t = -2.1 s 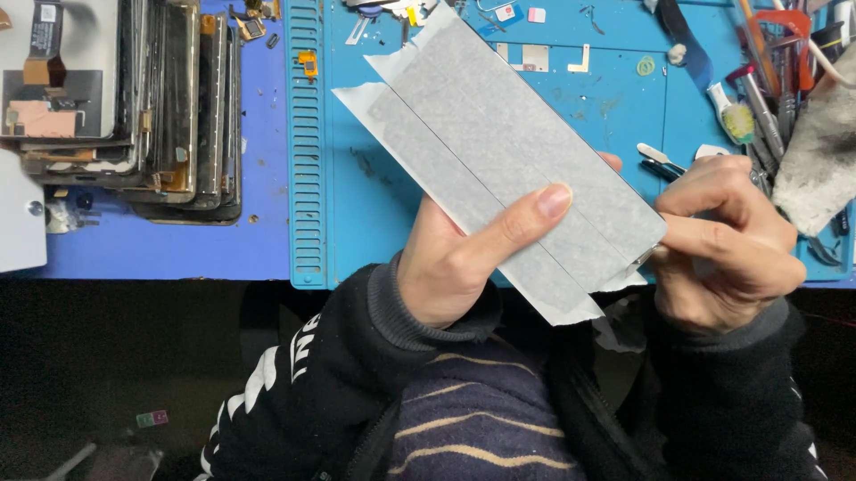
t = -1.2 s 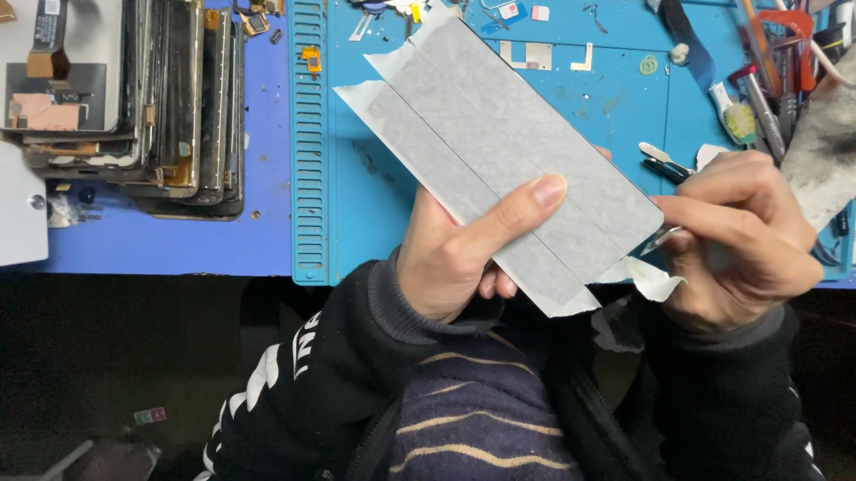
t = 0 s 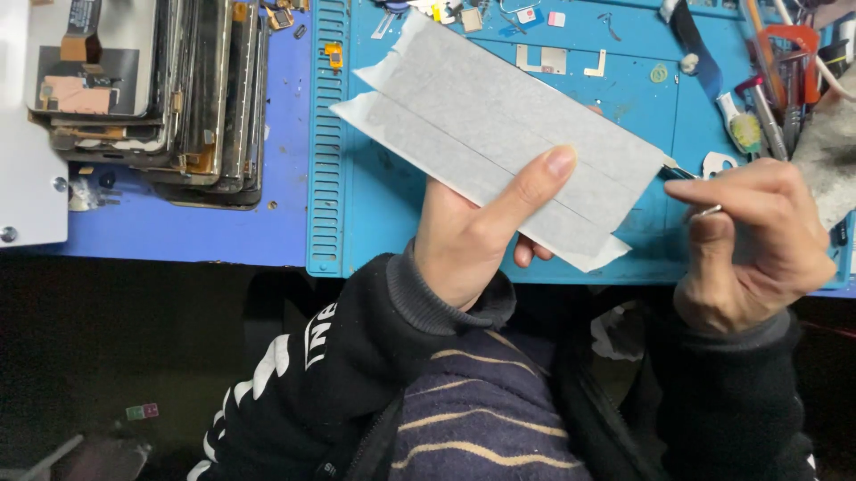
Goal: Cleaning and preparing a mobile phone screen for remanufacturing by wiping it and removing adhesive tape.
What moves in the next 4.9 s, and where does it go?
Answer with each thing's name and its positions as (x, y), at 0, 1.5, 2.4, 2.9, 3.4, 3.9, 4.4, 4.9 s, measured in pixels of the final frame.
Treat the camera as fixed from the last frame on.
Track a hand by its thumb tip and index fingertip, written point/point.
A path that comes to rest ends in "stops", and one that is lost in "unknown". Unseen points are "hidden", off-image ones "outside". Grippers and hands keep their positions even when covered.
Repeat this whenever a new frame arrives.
phone screen covered in masking tape: (506, 140) (512, 147) (515, 130) (497, 111) (498, 116) (498, 120) (515, 125) (521, 134)
small metal scalpel blade: (708, 211) (766, 216) (703, 177) (667, 167) (690, 178) (715, 189) (648, 211) (624, 222)
left hand: (564, 160)/(587, 125) (566, 184)/(595, 121) (581, 161)/(595, 100) (533, 142)/(543, 69) (559, 163)/(550, 105) (563, 154)/(564, 91) (572, 167)/(589, 107) (569, 178)/(586, 123)
right hand: (697, 205)/(686, 195) (777, 221)/(724, 178) (700, 189)/(703, 167) (666, 185)/(685, 167) (731, 185)/(787, 148) (727, 186)/(718, 154) (646, 201)/(657, 192) (620, 209)/(642, 204)

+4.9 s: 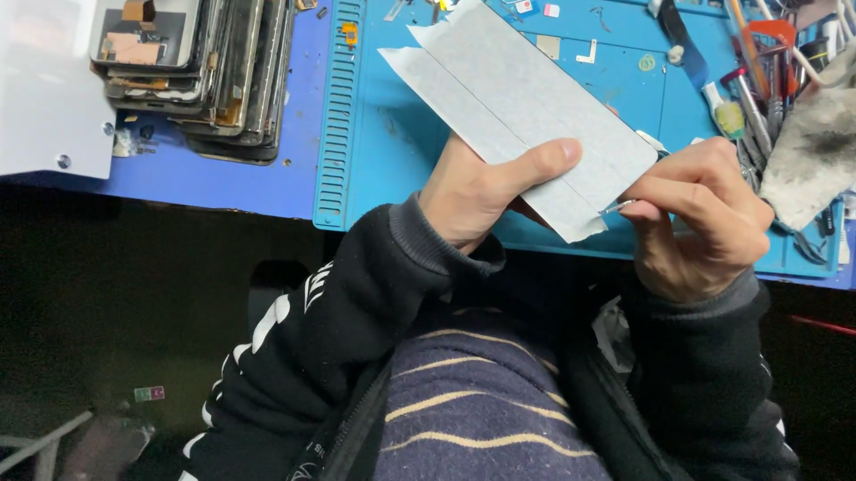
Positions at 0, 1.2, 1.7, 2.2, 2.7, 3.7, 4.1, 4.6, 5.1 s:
phone screen covered in masking tape: (526, 118) (527, 121) (523, 124) (522, 123) (518, 112) (553, 116) (547, 115) (541, 117) (539, 116)
small metal scalpel blade: (619, 206) (614, 215) (647, 210) (609, 219) (667, 206) (680, 182) (664, 199) (664, 191) (659, 196)
left hand: (567, 153)/(583, 111) (568, 160)/(570, 110) (564, 152)/(568, 136) (566, 153)/(569, 136) (567, 145)/(567, 133) (581, 146)/(581, 101) (577, 145)/(584, 108) (575, 147)/(585, 103) (579, 152)/(592, 113)
right hand: (616, 193)/(636, 189) (604, 202)/(627, 190) (622, 195)/(634, 188) (599, 204)/(620, 198) (660, 191)/(659, 180) (693, 169)/(690, 166) (675, 180)/(670, 176) (670, 168)/(676, 169) (671, 183)/(668, 173)

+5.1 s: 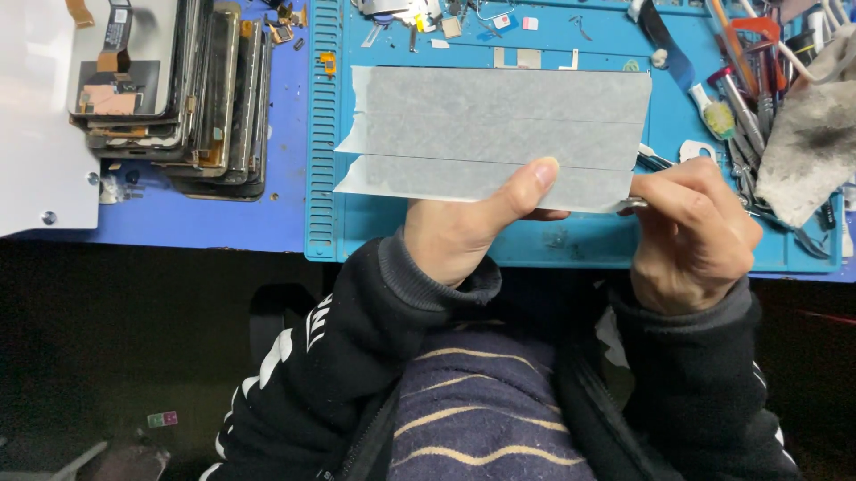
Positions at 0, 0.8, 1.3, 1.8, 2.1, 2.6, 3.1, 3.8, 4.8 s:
small metal scalpel blade: (634, 203) (661, 199) (644, 207) (638, 206) (632, 207) (640, 208) (632, 211) (677, 197) (642, 205)
left hand: (544, 171)/(556, 129) (550, 187)/(544, 153) (549, 182)/(550, 138) (551, 181)/(551, 141) (555, 184)/(554, 150) (556, 179)/(555, 146) (559, 181)/(558, 150) (554, 179)/(551, 138) (552, 177)/(547, 136)
right hand: (645, 188)/(640, 181) (666, 182)/(663, 181) (657, 189)/(650, 190) (647, 191)/(643, 191) (647, 198)/(643, 190) (657, 193)/(646, 181) (650, 201)/(640, 187) (673, 195)/(662, 183) (656, 196)/(649, 186)

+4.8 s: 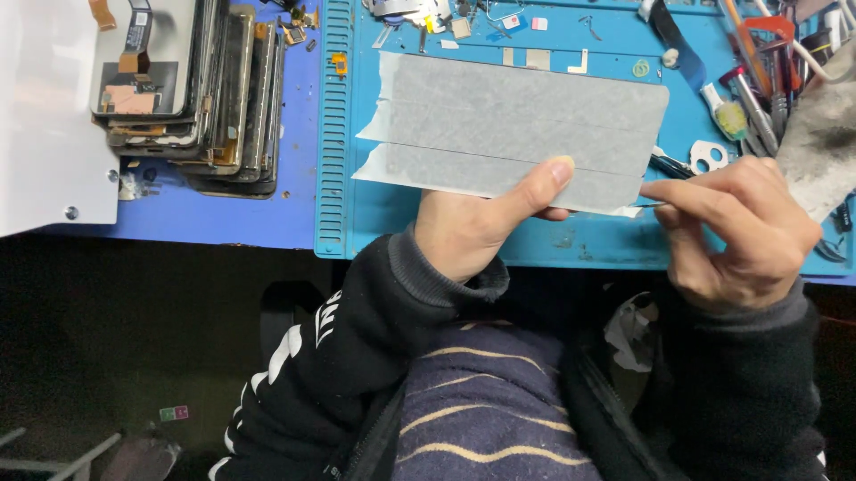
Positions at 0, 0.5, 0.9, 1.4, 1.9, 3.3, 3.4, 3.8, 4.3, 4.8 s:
phone screen covered in masking tape: (519, 134) (513, 132) (512, 131) (515, 130) (516, 139) (581, 258) (575, 242) (574, 228) stops
small metal scalpel blade: (653, 204) (648, 197) (640, 201) (639, 198) (681, 224) (726, 132) (679, 155) (655, 173) (676, 153) (679, 153)
left hand: (561, 175)/(557, 135) (556, 168)/(552, 128) (555, 169)/(556, 128) (550, 166)/(549, 127) (567, 182)/(558, 142) (607, 193)/(614, 160) (591, 174)/(596, 139) (595, 175)/(595, 132) (593, 173)/(593, 129) (588, 170)/(588, 129)
right hand: (667, 196)/(659, 186) (675, 181)/(656, 179) (650, 189)/(645, 180) (667, 197)/(646, 183) (693, 158)/(684, 147) (732, 155)/(744, 130) (690, 176)/(698, 160) (669, 188)/(667, 170) (687, 170)/(700, 161) (693, 156)/(717, 147)

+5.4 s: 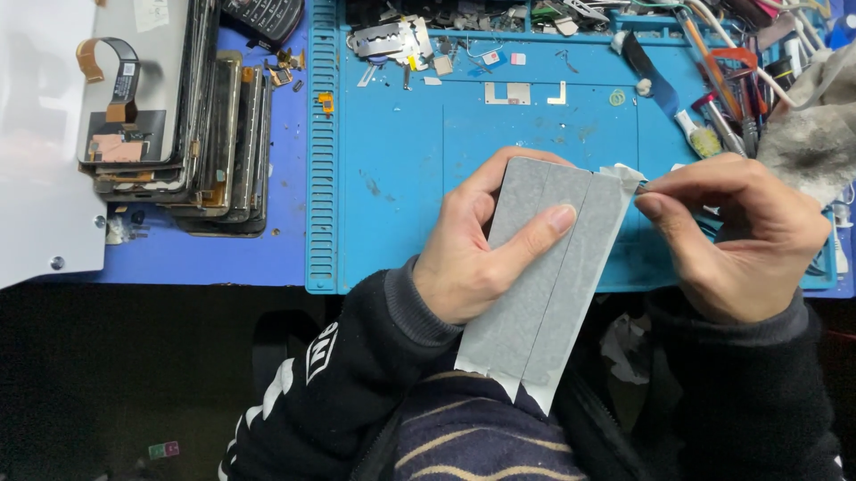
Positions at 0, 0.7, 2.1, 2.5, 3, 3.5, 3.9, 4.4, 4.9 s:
phone screen covered in masking tape: (544, 277) (544, 275) (544, 284) (543, 288) (541, 291) stops
small metal scalpel blade: (642, 190) (643, 189) (645, 193) (643, 200) (650, 205) (645, 209) (652, 209) (642, 211) (656, 204)
left hand: (564, 219)/(568, 175) (563, 218)/(566, 175) (572, 228)/(585, 181) (574, 234)/(584, 171) (572, 236)/(586, 168) (574, 238)/(587, 170) (569, 236)/(587, 171) (567, 238)/(583, 180) (567, 236)/(588, 171)
right hand: (649, 192)/(672, 183) (647, 195)/(669, 184) (659, 190)/(671, 178) (656, 195)/(666, 183) (668, 194)/(675, 189) (654, 206)/(660, 186) (659, 206)/(668, 196) (655, 203)/(652, 193) (669, 193)/(670, 191)

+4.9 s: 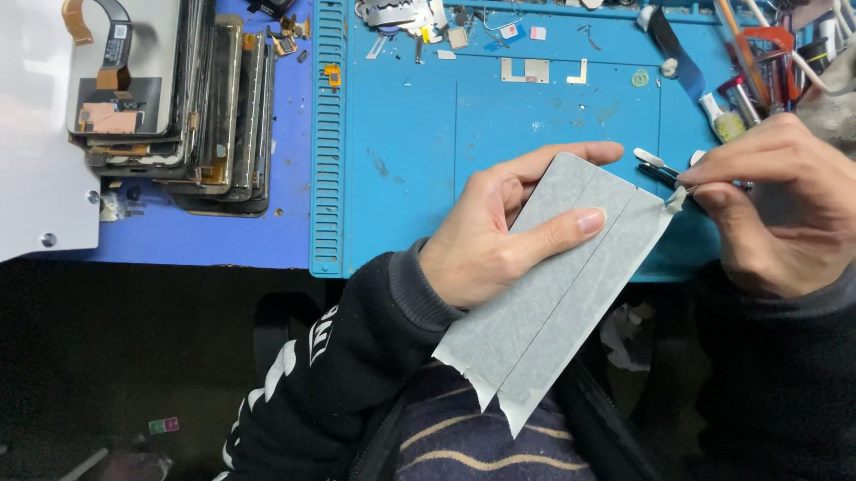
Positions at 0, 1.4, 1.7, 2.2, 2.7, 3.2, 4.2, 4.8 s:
phone screen covered in masking tape: (555, 286) (554, 286) (554, 285) (556, 259) (551, 217) (547, 145) (546, 150) (560, 183)
small metal scalpel blade: (687, 191) (676, 205) (679, 200) (786, 143) (669, 201) (796, 140) (756, 186) (705, 189)
left hand: (595, 224)/(621, 153) (597, 222)/(614, 158) (592, 219)/(616, 149) (582, 191)/(593, 137) (554, 149)/(527, 130) (563, 167)/(540, 120) (558, 178)/(535, 115) (577, 191)/(584, 154)
right hand: (703, 180)/(705, 178) (688, 196)/(686, 185) (691, 188)/(688, 182) (768, 166)/(773, 138) (601, 232)/(603, 242) (744, 166)/(710, 122) (731, 201)/(726, 191) (705, 187)/(689, 189)

